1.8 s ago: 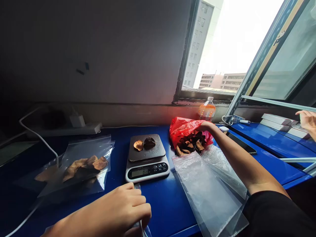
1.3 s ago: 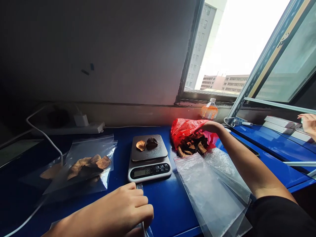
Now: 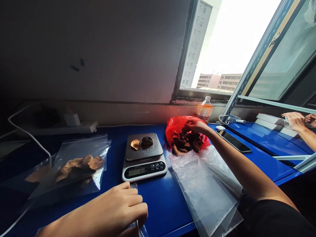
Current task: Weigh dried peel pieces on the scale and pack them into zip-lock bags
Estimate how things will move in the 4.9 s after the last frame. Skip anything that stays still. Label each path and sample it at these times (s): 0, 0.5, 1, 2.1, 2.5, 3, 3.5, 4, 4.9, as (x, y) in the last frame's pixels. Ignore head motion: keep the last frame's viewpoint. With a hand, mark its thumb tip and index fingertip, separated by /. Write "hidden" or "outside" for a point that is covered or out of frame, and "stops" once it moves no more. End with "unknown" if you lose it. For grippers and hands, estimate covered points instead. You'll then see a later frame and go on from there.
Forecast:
clear zip-lock bag: (140, 230) (141, 229) (140, 230) outside outside outside outside outside outside
left hand: (135, 228)/outside (137, 227)/(139, 236) (129, 230)/outside (136, 225)/(134, 235) (130, 216)/(136, 229) (127, 221)/(129, 233) (128, 217)/(128, 226) (124, 214)/(124, 229) (125, 231)/(128, 231)
right hand: (186, 127)/(185, 128) (187, 123)/(186, 126) (183, 128)/(183, 128) (147, 149)/(146, 150) (148, 150)/(149, 152) (151, 174)/(153, 180) (137, 226)/(142, 226) (138, 231)/(141, 229) (138, 224)/(145, 225)

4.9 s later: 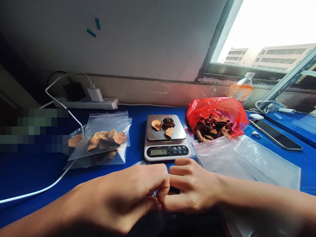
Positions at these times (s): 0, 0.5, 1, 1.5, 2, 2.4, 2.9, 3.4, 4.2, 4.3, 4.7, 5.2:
clear zip-lock bag: (133, 221) (106, 218) (109, 206) (130, 198) (135, 194) (139, 191) (136, 186) (133, 182) (130, 177) (130, 177) (133, 177) (137, 178)
red plastic bag of peels: (216, 119) (216, 119) (216, 119) (216, 119) (218, 117) (213, 117) (213, 117) (214, 115) (214, 118) (214, 118) (213, 118) (209, 118)
left hand: (151, 204)/(154, 207) (166, 136)/(169, 128) (191, 121)/(192, 124) (211, 130)/(215, 128) (209, 124)/(208, 123) (205, 109)/(204, 109) (206, 118)/(205, 113) (203, 118)/(203, 119) (192, 121)/(193, 121) (192, 124)/(193, 121) (192, 113)/(196, 115) (193, 117)/(191, 113)
right hand: (162, 200)/(168, 201) (162, 196)/(165, 197) (159, 193)/(162, 190) (160, 188)/(158, 186) (162, 189)/(159, 186) (163, 207)/(162, 191) (162, 197)/(166, 184) (161, 195)/(160, 185) (161, 201)/(162, 193) (161, 200)/(160, 192) (161, 195)/(160, 190) (161, 195)/(162, 190)

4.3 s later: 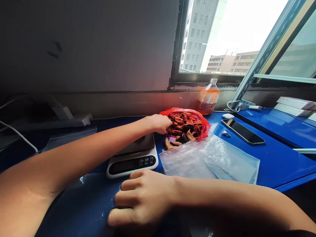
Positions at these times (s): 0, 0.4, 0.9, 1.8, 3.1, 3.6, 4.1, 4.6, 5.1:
clear zip-lock bag: (79, 207) (83, 207) (88, 207) (92, 210) (89, 212) (88, 212) (68, 227) (83, 221) (84, 216)
left hand: (167, 133)/(168, 130) (165, 123)/(170, 123) (168, 126)/(167, 122) (177, 117)/(175, 115) (169, 124)/(168, 120) (172, 117)/(170, 114) (150, 124)/(156, 119) (169, 123)/(170, 120) (171, 121)/(171, 123)
right hand: (115, 228)/(118, 218) (115, 223)/(119, 215) (115, 223)/(121, 214) (116, 220)/(125, 211) (116, 217)/(126, 210) (115, 218)/(128, 209) (116, 219)/(122, 209) (114, 219)/(123, 208) (114, 217)/(119, 207)

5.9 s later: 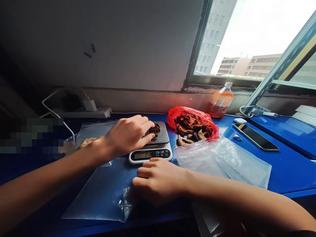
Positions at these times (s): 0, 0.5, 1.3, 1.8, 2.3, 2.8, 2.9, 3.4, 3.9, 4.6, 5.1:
clear zip-lock bag: (101, 192) (103, 197) (112, 212) (100, 205) (96, 216) (116, 175) (118, 172) (110, 146) (113, 144) (111, 137) (114, 139)
left hand: (152, 135)/(153, 128) (129, 146)/(128, 151) (137, 199)/(144, 201) (127, 171)/(124, 182) (124, 182)/(123, 203) (143, 196)/(149, 153) (143, 204)/(150, 147) (131, 165)/(130, 120) (135, 161)/(133, 123) (128, 145)/(120, 113) (133, 147)/(125, 119)
right hand: (138, 194)/(138, 187) (139, 197)/(144, 195) (145, 205)/(147, 205) (148, 196)/(146, 198) (134, 192)/(140, 195) (144, 187)/(129, 162) (145, 183)/(132, 156) (157, 140)/(155, 139) (152, 141)/(147, 141) (141, 138)/(138, 126) (150, 134)/(144, 132)

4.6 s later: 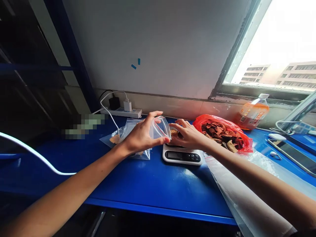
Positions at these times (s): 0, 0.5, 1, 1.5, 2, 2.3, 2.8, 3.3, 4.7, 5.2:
clear zip-lock bag: (154, 133) (156, 135) (159, 134) (155, 133) (160, 132) (171, 143) (169, 146) (172, 146) (180, 161) (176, 165)
round tan dried peel: (174, 132) hidden hidden hidden hidden hidden hidden hidden (184, 184) (182, 192)
large dark dried peel: (181, 134) (181, 136) (176, 132) (167, 126) hidden hidden hidden hidden (181, 170) (178, 177)
small dark brown dried peel: hidden hidden hidden hidden hidden hidden hidden hidden (194, 186) (192, 193)
left hand: (170, 142)/(161, 114) (174, 144)/(164, 119) (174, 146)/(165, 120) (174, 143)/(161, 115) (175, 143)/(160, 114) (188, 165)/(175, 125) (188, 170)/(177, 128) (189, 172)/(177, 126) (178, 147)/(175, 145) (166, 135)/(165, 140)
right hand: (172, 138)/(169, 127) (178, 135)/(174, 134) (182, 127)/(179, 127) (164, 120)/(162, 118) (181, 117)/(172, 121) (194, 137)/(188, 138) (194, 140)/(186, 142) (182, 156)/(178, 164) (198, 133)/(199, 133) (192, 137)/(193, 135)

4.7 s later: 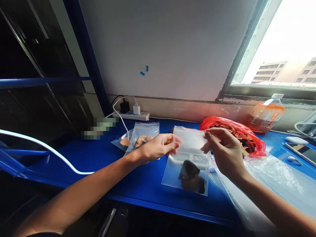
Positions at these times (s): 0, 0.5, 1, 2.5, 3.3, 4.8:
clear zip-lock bag: (188, 161) (184, 166) (184, 182) (161, 141) (147, 136) (147, 136)
round tan dried peel: (192, 183) (189, 190) (185, 195) (162, 159) hidden hidden
large dark dried peel: (188, 170) (185, 177) (185, 181) (162, 150) hidden hidden
small dark brown dried peel: (201, 186) (199, 192) (196, 205) hidden hidden hidden
red plastic bag of peels: (235, 136) (235, 136) (235, 136) (235, 136) (233, 137) (225, 133)
left hand: (185, 146)/(182, 146) (173, 135)/(172, 140) (182, 152)/(183, 157) (153, 118)/(151, 124) unknown
right hand: (205, 133)/(206, 133) (198, 138)/(200, 136) (191, 152)/(185, 141) (210, 129)/(211, 124) (214, 130)/(214, 129) (218, 131)/(215, 128)

